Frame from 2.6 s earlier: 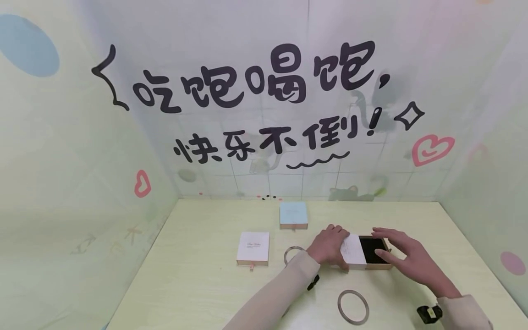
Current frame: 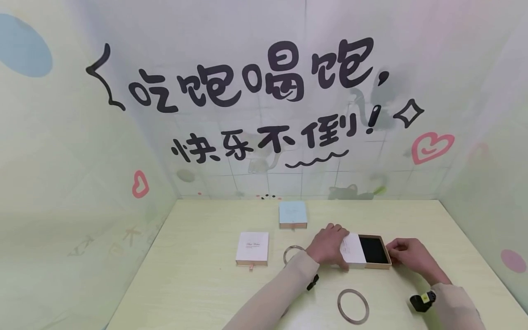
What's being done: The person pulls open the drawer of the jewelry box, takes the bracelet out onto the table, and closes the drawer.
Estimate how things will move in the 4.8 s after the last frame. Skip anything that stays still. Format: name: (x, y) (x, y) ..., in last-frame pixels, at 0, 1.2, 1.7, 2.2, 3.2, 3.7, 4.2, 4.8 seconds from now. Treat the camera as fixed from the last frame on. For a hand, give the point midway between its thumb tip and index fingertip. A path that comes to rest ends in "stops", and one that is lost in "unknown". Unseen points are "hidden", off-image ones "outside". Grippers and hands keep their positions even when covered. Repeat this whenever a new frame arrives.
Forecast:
left hand: (340, 251) (341, 251) (342, 251) (342, 246) (329, 249) (330, 250) (325, 244) (323, 236)
right hand: (380, 251) (358, 251) (356, 251) (355, 241) (346, 243) (346, 243) (349, 248) (350, 254)

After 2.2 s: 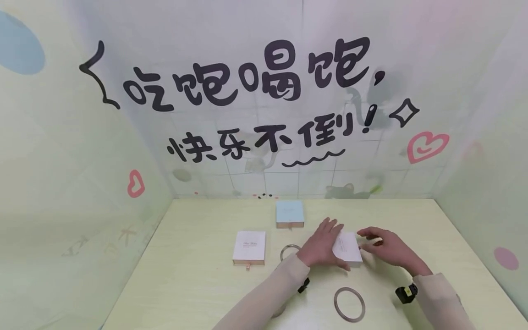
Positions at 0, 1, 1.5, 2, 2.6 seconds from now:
left hand: (338, 245) (326, 248) (326, 249) (322, 243) (319, 235)
right hand: (351, 240) (342, 242) (342, 242) (345, 246) (346, 253)

